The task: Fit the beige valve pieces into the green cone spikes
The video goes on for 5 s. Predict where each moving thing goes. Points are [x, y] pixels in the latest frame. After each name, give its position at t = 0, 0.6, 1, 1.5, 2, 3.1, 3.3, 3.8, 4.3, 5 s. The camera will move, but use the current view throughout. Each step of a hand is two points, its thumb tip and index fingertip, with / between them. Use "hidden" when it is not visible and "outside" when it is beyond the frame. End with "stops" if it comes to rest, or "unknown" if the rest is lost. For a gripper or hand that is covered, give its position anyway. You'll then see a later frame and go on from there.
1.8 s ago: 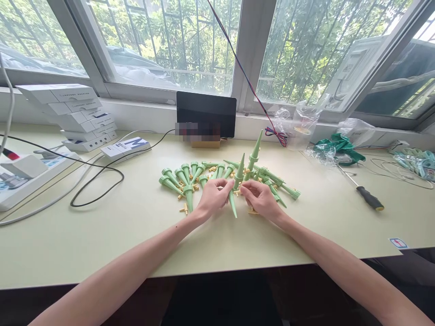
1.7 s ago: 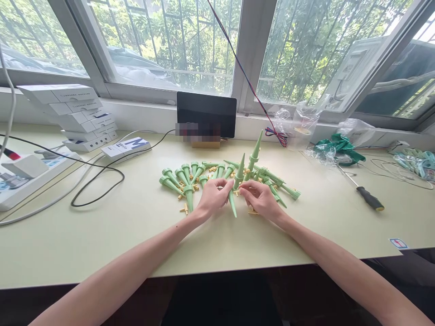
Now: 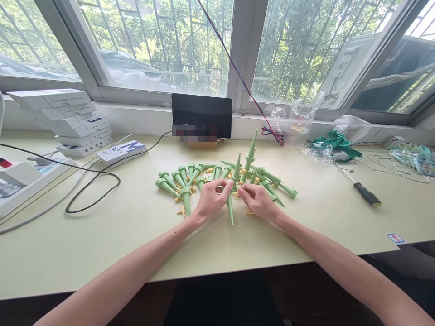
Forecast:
left hand: [234, 183]/[229, 195] [243, 198]/[235, 190] [237, 195]/[232, 188] [237, 195]/[232, 188] [239, 197]/[233, 189] stops
right hand: [237, 190]/[241, 199] [241, 186]/[250, 200] [237, 191]/[238, 194] [238, 191]/[240, 193] [240, 191]/[243, 198] [240, 189]/[240, 194] [239, 191]/[238, 193] [238, 191]/[238, 191] [240, 190]/[240, 192] [240, 190]/[242, 197]

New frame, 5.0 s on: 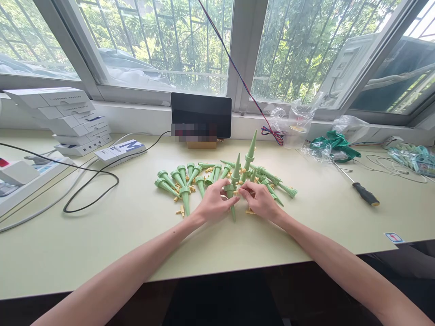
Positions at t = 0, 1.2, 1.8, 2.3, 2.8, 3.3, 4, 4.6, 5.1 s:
green cone spike: [231, 198] [232, 200] [232, 200] [232, 205] [229, 203] [230, 201] [235, 197] [242, 192] [236, 196]
left hand: [240, 197]/[234, 189] [241, 198]/[235, 192] [243, 199]/[235, 190] [241, 188]/[235, 193] [238, 187]/[233, 192] [235, 186]/[230, 196] [230, 188]/[228, 198] [238, 194]/[236, 195] [236, 201]/[234, 204]
right hand: [240, 189]/[242, 196] [240, 188]/[253, 199] [240, 187]/[253, 199] [240, 189]/[248, 202] [242, 184]/[248, 199] [240, 187]/[241, 194] [236, 200]/[235, 198] [243, 187]/[245, 190] [238, 191]/[238, 193]

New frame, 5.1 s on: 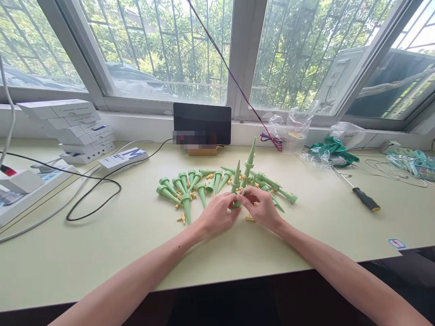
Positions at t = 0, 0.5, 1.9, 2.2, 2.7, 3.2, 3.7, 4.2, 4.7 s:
green cone spike: [237, 202] [232, 198] [225, 189] stops
left hand: [237, 207]/[235, 210] [233, 206]/[226, 208] [229, 196]/[221, 202] [230, 196]/[222, 199] [231, 195]/[225, 198] [228, 185]/[221, 187] [244, 223]/[237, 232] [238, 220]/[230, 230] [239, 217]/[230, 228]
right hand: [240, 197]/[240, 199] [246, 190]/[244, 195] [245, 190]/[243, 198] [244, 191]/[243, 198] [244, 191]/[243, 199] [252, 184]/[250, 190] [252, 185]/[250, 190] [249, 196]/[245, 196] [247, 201]/[241, 197]

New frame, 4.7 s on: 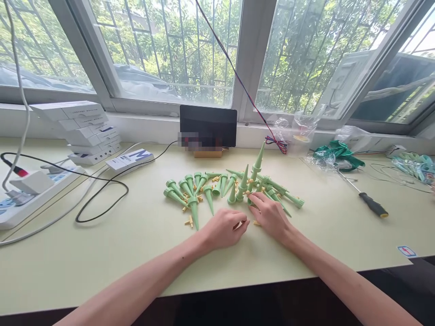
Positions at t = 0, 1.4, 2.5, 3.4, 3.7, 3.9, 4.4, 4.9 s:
green cone spike: hidden [243, 208] [240, 218] [238, 220] [234, 216] [229, 214] [229, 217] [229, 212]
left hand: [247, 221]/[238, 231] [241, 212]/[247, 206] [246, 206]/[246, 202] [242, 204]/[240, 207] [236, 200]/[234, 198] [230, 198]/[230, 199] [230, 198]/[231, 202] [231, 195]/[233, 198]
right hand: [254, 204]/[248, 200] [249, 216]/[245, 211] [262, 212]/[259, 213] [248, 223]/[239, 227] [243, 220]/[237, 222] [233, 217]/[229, 217] [234, 213]/[231, 216] [239, 205]/[237, 206]

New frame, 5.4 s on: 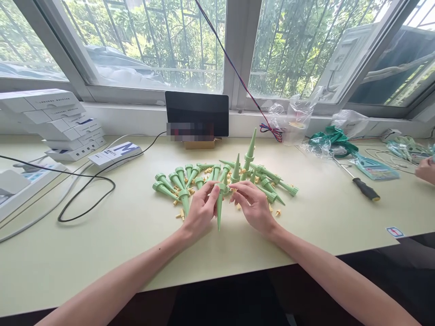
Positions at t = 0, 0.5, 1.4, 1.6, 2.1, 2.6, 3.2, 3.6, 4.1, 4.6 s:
left hand: [221, 187]/[225, 187] [223, 187]/[228, 184] [227, 190]/[228, 189] [226, 190]/[227, 188] [226, 192]/[226, 189] [227, 192]/[227, 189] [226, 188]/[222, 186] [226, 189]/[222, 187] [227, 191]/[223, 188] [229, 195]/[225, 191]
right hand: [235, 193]/[227, 188] [235, 194]/[236, 195] [234, 194]/[233, 195] [234, 194]/[232, 194] [233, 195]/[231, 198] [233, 195]/[234, 203] [236, 192]/[234, 192] [235, 192]/[234, 195] [235, 193]/[236, 198] [235, 192]/[240, 207]

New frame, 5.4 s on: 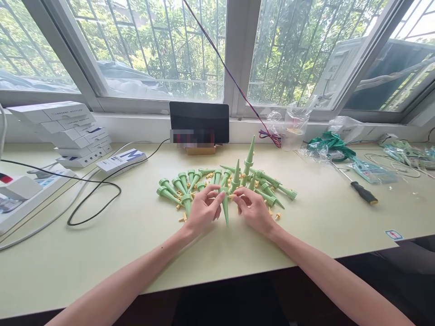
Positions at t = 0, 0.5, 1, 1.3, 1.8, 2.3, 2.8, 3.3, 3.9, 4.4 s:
left hand: [227, 193]/[224, 192] [228, 197]/[225, 194] [229, 200]/[226, 195] [229, 199]/[227, 195] [229, 200]/[228, 196] [230, 194]/[225, 194] [229, 198]/[228, 194] [234, 204]/[232, 200] [229, 193]/[225, 194] [229, 196]/[227, 194]
right hand: [234, 197]/[233, 199] [234, 199]/[235, 204] [236, 199]/[238, 208] [236, 198]/[242, 211] [236, 197]/[244, 212] [235, 195]/[236, 206] [234, 197]/[241, 209] [235, 196]/[243, 214] [233, 198]/[231, 199] [234, 197]/[240, 210]

